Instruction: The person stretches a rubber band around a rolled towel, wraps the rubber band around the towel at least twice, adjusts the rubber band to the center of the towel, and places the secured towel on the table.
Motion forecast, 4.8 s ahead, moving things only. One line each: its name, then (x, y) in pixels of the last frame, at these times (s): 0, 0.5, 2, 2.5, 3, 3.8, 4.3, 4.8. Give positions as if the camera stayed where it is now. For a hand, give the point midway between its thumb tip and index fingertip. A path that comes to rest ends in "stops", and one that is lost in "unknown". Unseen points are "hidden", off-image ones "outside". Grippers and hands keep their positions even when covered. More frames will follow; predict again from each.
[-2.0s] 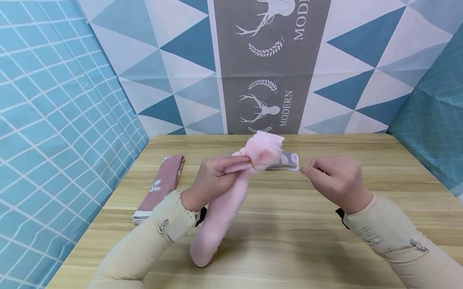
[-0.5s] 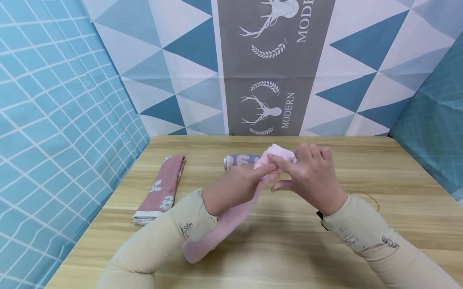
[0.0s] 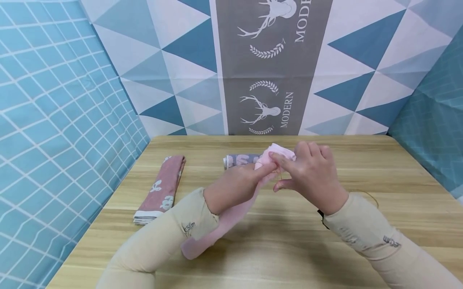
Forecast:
light pink rolled towel: (235, 213) (236, 212) (259, 170) (257, 169) (268, 181) (271, 199) (280, 211) (286, 226)
tan rubber band: (280, 175) (286, 167) (245, 130) (240, 137) (241, 168) (246, 188) (257, 199) (263, 207)
left hand: (268, 174) (262, 183) (240, 133) (228, 135) (228, 164) (229, 193) (242, 200) (246, 204)
right hand: (268, 171) (285, 165) (265, 168) (267, 193) (288, 196) unknown

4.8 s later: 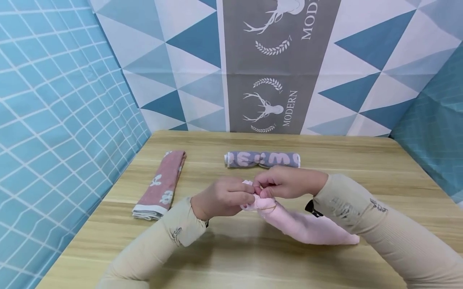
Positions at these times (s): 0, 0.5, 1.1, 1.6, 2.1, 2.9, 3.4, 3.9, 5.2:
light pink rolled towel: (289, 224) (292, 229) (291, 227) (290, 215) (293, 214) (289, 209) (292, 218) (289, 217) (286, 198)
tan rubber band: (266, 205) (261, 201) (256, 185) (258, 178) (259, 183) (260, 182) (263, 200) (263, 198) (261, 181)
left hand: (249, 201) (242, 195) (236, 174) (244, 168) (250, 172) (244, 178) (242, 180) (233, 172) (245, 168)
right hand: (257, 198) (265, 202) (261, 199) (259, 176) (264, 175) (261, 178) (266, 195) (268, 204) (266, 175)

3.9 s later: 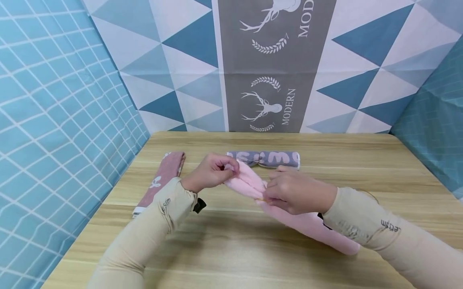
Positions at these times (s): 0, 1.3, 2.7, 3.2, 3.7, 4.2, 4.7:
light pink rolled towel: (288, 218) (284, 199) (286, 198) (278, 203) (274, 193) (264, 193) (258, 186)
tan rubber band: (261, 198) (258, 181) (261, 184) (258, 187) (259, 179) (255, 188) (265, 192)
left hand: (230, 173) (242, 168) (245, 176) (244, 173) (249, 169) (239, 166) (220, 156)
right hand: (267, 204) (264, 176) (263, 173) (257, 180) (259, 173) (256, 185) (270, 195)

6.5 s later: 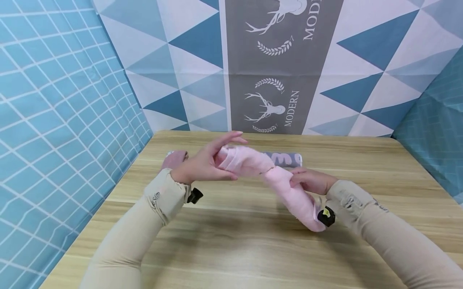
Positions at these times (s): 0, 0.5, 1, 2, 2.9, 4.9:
light pink rolled towel: (276, 177) (270, 190) (265, 197) (260, 196) (256, 184) (267, 174)
tan rubber band: (269, 170) (263, 180) (259, 188) (258, 193) (263, 194) (259, 174)
left hand: (239, 157) (245, 151) (249, 149) (244, 154) (218, 139) (211, 168)

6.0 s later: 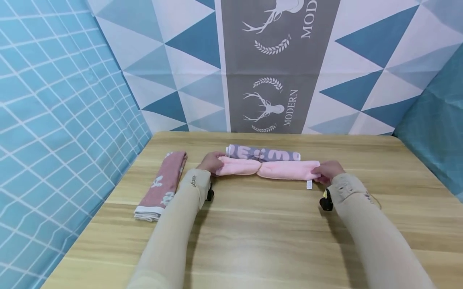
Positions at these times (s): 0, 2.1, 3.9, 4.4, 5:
light pink rolled towel: (268, 169) (290, 180) stops
mauve towel with white pattern: (163, 185) (167, 185) (202, 174) (215, 173) (239, 185)
tan rubber band: (367, 203) (367, 203) hidden hidden (352, 172)
left hand: (220, 161) (158, 167) (199, 156) (216, 162) (244, 181)

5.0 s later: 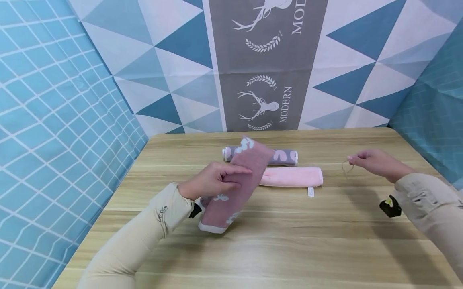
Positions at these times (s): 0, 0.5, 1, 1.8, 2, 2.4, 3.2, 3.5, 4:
mauve towel with white pattern: (236, 185) (241, 188) (244, 188) (257, 191) (255, 190) (257, 190) (255, 181) stops
tan rubber band: (348, 167) (327, 159) (309, 163) (281, 155) (281, 156) (280, 157) (273, 151) (277, 152) (279, 151)
left hand: (240, 181) (246, 186) (248, 186) (262, 188) (261, 186) (264, 190) (259, 174) (257, 180) (256, 179)
right hand: (347, 160) (325, 153) (309, 151) (278, 152) (278, 154) (279, 149) (284, 156) (295, 150) (300, 161)

